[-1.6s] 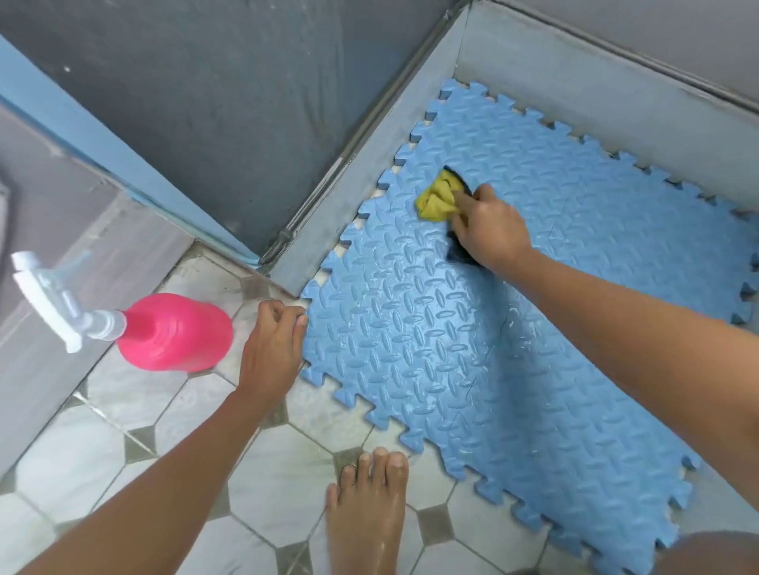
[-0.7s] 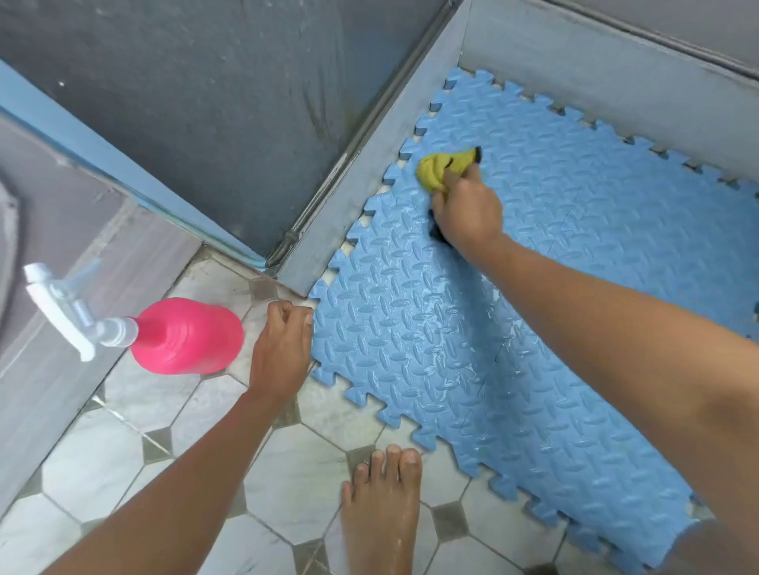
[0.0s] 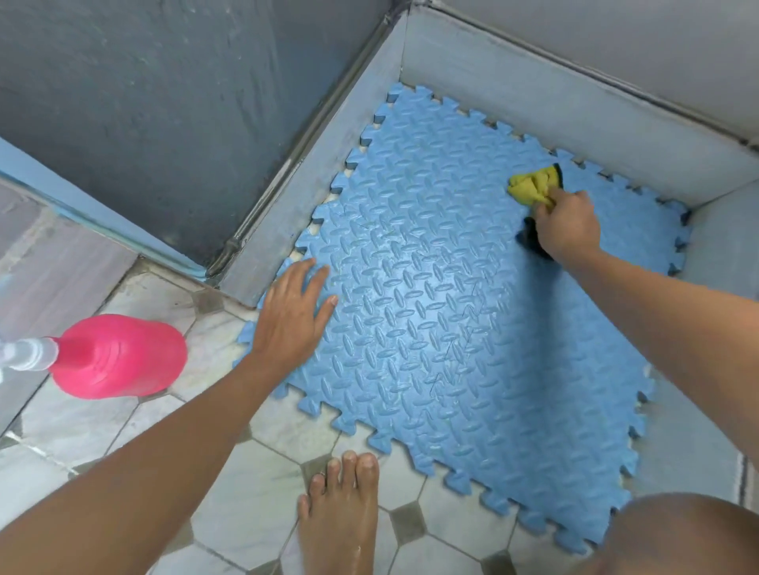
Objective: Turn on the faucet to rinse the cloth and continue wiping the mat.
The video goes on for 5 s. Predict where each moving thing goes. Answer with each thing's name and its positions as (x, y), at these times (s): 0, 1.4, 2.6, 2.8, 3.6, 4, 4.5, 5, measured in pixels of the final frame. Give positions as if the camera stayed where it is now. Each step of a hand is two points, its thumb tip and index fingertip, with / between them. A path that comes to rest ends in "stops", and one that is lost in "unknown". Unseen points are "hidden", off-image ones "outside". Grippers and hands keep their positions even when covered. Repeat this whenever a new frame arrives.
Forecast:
yellow and black cloth: (534, 196) (347, 227) (537, 174) (647, 241) (473, 230) (353, 229) (283, 354) (161, 291)
left hand: (330, 297)/(321, 271) (330, 297)/(320, 271) (329, 297)/(320, 273) (329, 297)/(319, 273) (268, 347)/(258, 325) (255, 349)/(256, 323) (281, 365)/(277, 332) (341, 420)/(332, 422)
right hand: (541, 206)/(550, 197) (360, 247)/(355, 226) (546, 188)/(554, 184) (643, 255)/(660, 255) (482, 249)/(480, 227) (370, 258)/(362, 235) (283, 365)/(277, 324) (289, 325)/(276, 306)

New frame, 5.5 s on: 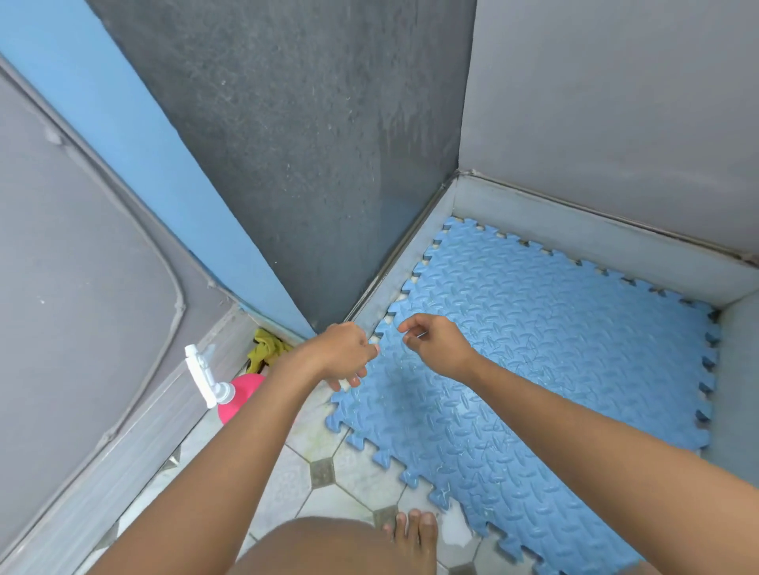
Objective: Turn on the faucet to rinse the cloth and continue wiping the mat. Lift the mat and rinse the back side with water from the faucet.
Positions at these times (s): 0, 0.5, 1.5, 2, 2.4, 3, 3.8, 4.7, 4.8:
blue foam puzzle mat: (534, 373) (516, 372) (516, 375) (535, 359) (477, 294) (432, 261) (409, 267) (402, 276) (403, 275)
left hand: (371, 342)/(359, 357) (399, 375)/(352, 356) (386, 243)/(356, 288) (454, 222)/(427, 264) (401, 131)/(360, 153) (362, 101)/(320, 114) (347, 117)/(313, 139) (344, 122)/(332, 145) (347, 118)/(338, 144)
right hand: (409, 335)/(402, 333) (433, 355)/(428, 354) (443, 293)/(437, 293) (508, 13)/(485, 9) outside outside (332, 286)/(339, 235) (461, 200)/(470, 193) (440, 161)/(448, 154)

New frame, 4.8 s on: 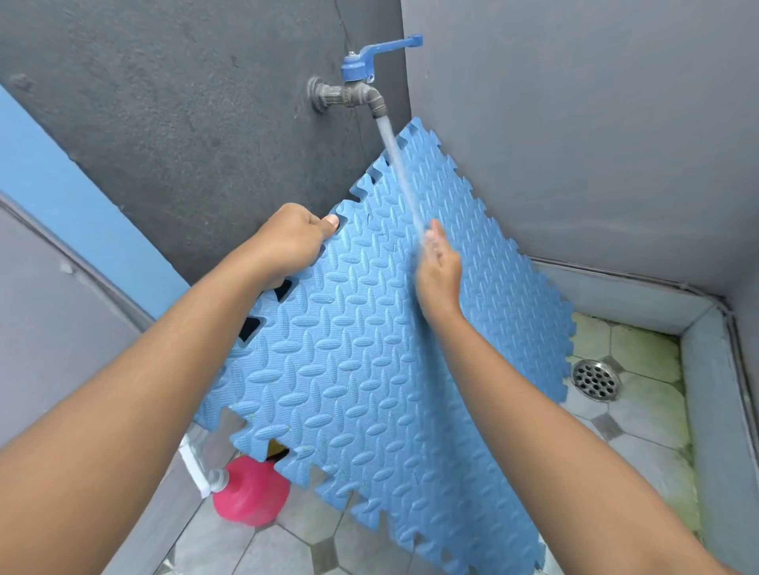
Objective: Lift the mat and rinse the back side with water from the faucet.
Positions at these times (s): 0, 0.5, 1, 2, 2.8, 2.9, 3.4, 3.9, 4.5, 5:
blue foam puzzle mat: (406, 350) (407, 342) (401, 352) (394, 346) (401, 336) (399, 334) (404, 341) (410, 345) (407, 346) (414, 342)
blue faucet lever handle: (376, 52) (376, 52) (376, 52) (376, 52) (376, 52) (376, 52) (376, 52) (376, 28) (366, 45) (368, 49)
left hand: (336, 215)/(330, 238) (341, 214)/(319, 244) (343, 220)/(338, 249) (324, 197)/(325, 223) (333, 196)/(330, 225) (331, 195)/(325, 225) (334, 194)/(334, 224) (335, 197)/(336, 220) (336, 199)/(336, 225) (345, 197)/(345, 222)
right hand: (425, 238)/(431, 230) (408, 248)/(421, 219) (404, 179)/(411, 157) (497, 314)/(513, 312) (449, 288)/(468, 276) (394, 260)/(416, 237) (498, 366)/(517, 351) outside/(403, 60) (372, 25)/(400, 63) (367, 34)/(390, 58)

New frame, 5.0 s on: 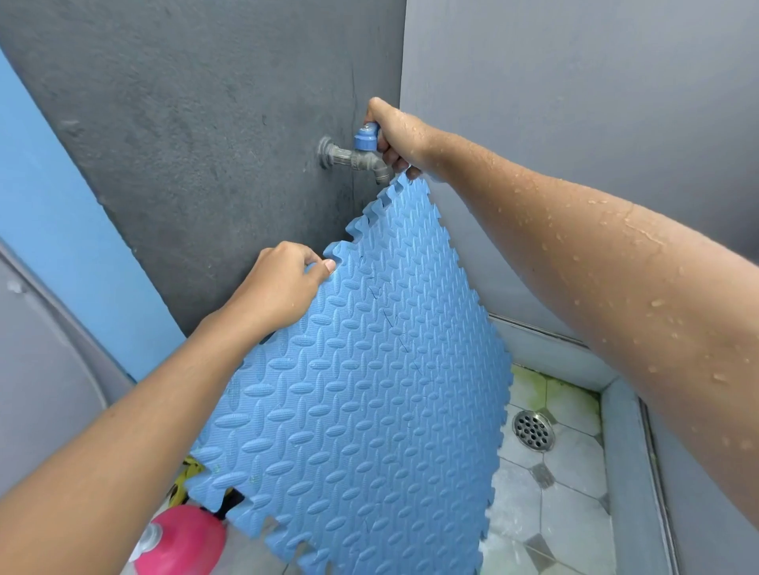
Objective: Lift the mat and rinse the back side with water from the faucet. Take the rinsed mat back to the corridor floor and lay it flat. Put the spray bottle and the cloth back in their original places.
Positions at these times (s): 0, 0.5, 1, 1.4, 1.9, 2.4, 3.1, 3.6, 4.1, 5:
blue foam puzzle mat: (379, 397) (390, 417) (473, 471) outside outside hidden hidden hidden hidden hidden
left hand: (330, 256)/(325, 277) (388, 296)/(361, 276) (487, 339)/(450, 295) unknown
right hand: (368, 122)/(385, 145) (437, 190)/(406, 164) (679, 165)/(616, 150) unknown

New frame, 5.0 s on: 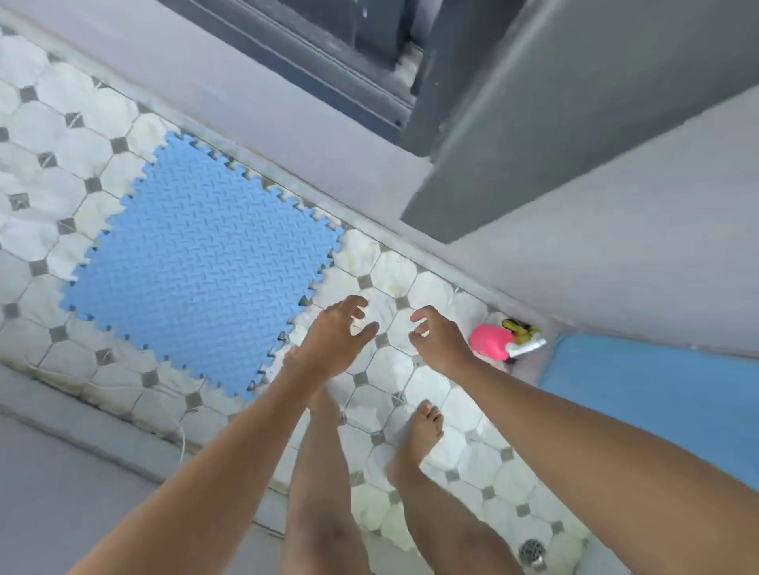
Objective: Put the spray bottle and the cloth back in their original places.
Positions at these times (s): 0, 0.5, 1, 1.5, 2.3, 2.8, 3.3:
yellow and black cloth: (518, 331) (518, 331) (517, 339) (524, 358) outside outside outside
pink spray bottle: (495, 343) (495, 343) (507, 340) (519, 344) outside outside outside
left hand: (376, 327)/(367, 308) (528, 381)/(513, 360) (525, 359)/(511, 338) (548, 349)/(539, 341) unknown
right hand: (413, 335)/(412, 323) (555, 399)/(548, 396) (532, 356)/(534, 342) (551, 372)/(546, 370) unknown

